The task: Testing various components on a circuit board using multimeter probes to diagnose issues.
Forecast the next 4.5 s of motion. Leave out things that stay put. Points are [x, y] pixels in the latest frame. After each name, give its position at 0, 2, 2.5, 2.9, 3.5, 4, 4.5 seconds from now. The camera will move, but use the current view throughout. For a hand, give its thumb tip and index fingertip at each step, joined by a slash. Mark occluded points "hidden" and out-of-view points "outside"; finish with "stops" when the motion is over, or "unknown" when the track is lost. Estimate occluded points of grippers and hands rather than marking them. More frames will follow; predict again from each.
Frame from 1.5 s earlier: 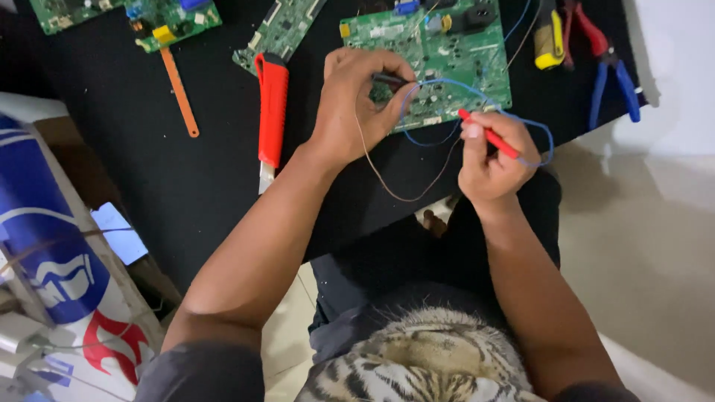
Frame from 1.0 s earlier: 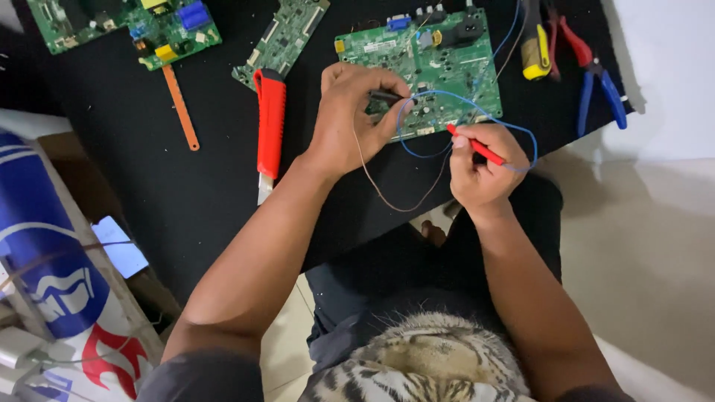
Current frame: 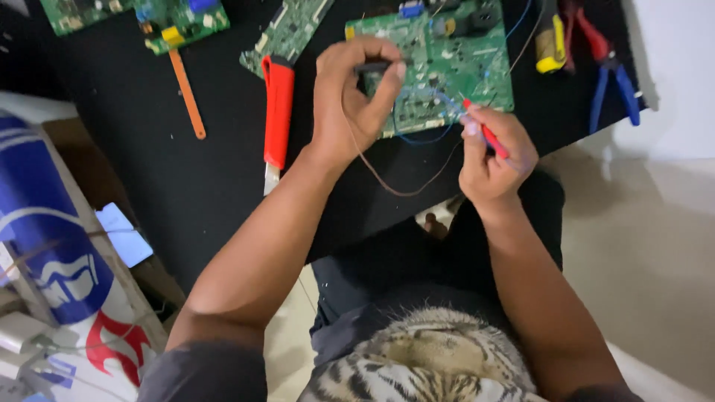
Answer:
large green circuit board with silver connectors: [430, 65] [430, 65] [444, 75] [454, 65] [406, 97] [413, 89] [428, 81]
red multimeter probe: [487, 131] [457, 138] [572, 188] [609, 236] [593, 235] [592, 223] [592, 243]
black multimeter probe: [374, 67] [443, 116] [560, 186] hidden hidden hidden hidden
left hand: [402, 71]/[400, 61] [358, 75]/[361, 72] [385, 95]/[356, 65] [394, 74]/[348, 49] [372, 171]/[344, 178] [428, 159]/[392, 148] [431, 176]/[423, 168]
right hand: [474, 125]/[472, 114] [453, 133]/[454, 106] [552, 191]/[551, 175] [595, 231]/[595, 219] [580, 237]/[584, 222] [569, 232]/[573, 225] [574, 243]/[574, 237]

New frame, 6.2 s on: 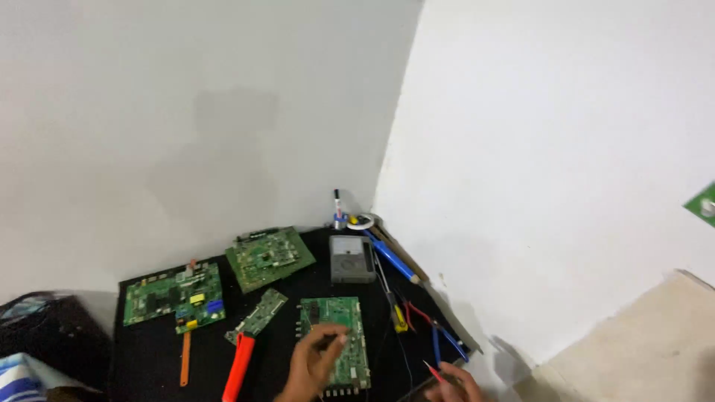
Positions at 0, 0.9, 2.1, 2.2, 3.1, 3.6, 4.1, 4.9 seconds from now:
black multimeter probe: hidden [327, 329] [334, 342] stops
left hand: [344, 334]/[349, 328] [340, 326]/[339, 320] [344, 349]/[344, 345] stops

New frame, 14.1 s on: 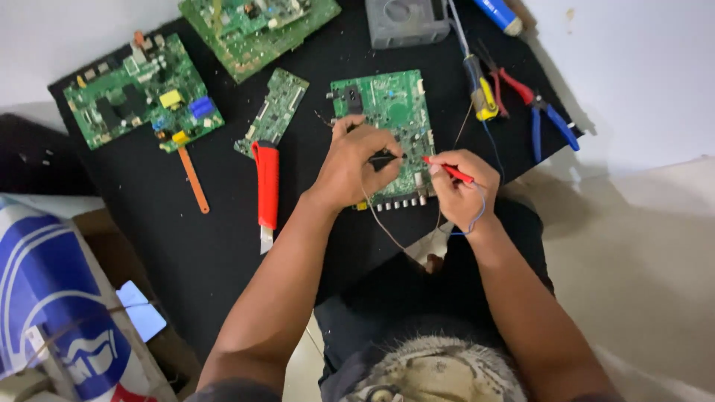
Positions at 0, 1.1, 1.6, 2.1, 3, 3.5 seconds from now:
red multimeter probe: [449, 170] [459, 168] [456, 167] [456, 169] [448, 177] [485, 136]
black multimeter probe: [382, 157] [368, 153] [366, 151] [364, 154] [369, 159] [384, 137]
left hand: [401, 156]/[398, 150] [388, 155]/[384, 153] [386, 155]/[381, 155] [383, 158]/[379, 158] [387, 167]/[383, 163] [401, 150]/[398, 140]
right hand: [436, 160]/[431, 160] [444, 157]/[442, 160] [440, 157]/[436, 159] [437, 159]/[435, 159] [438, 171]/[428, 168] [464, 134]/[447, 138]

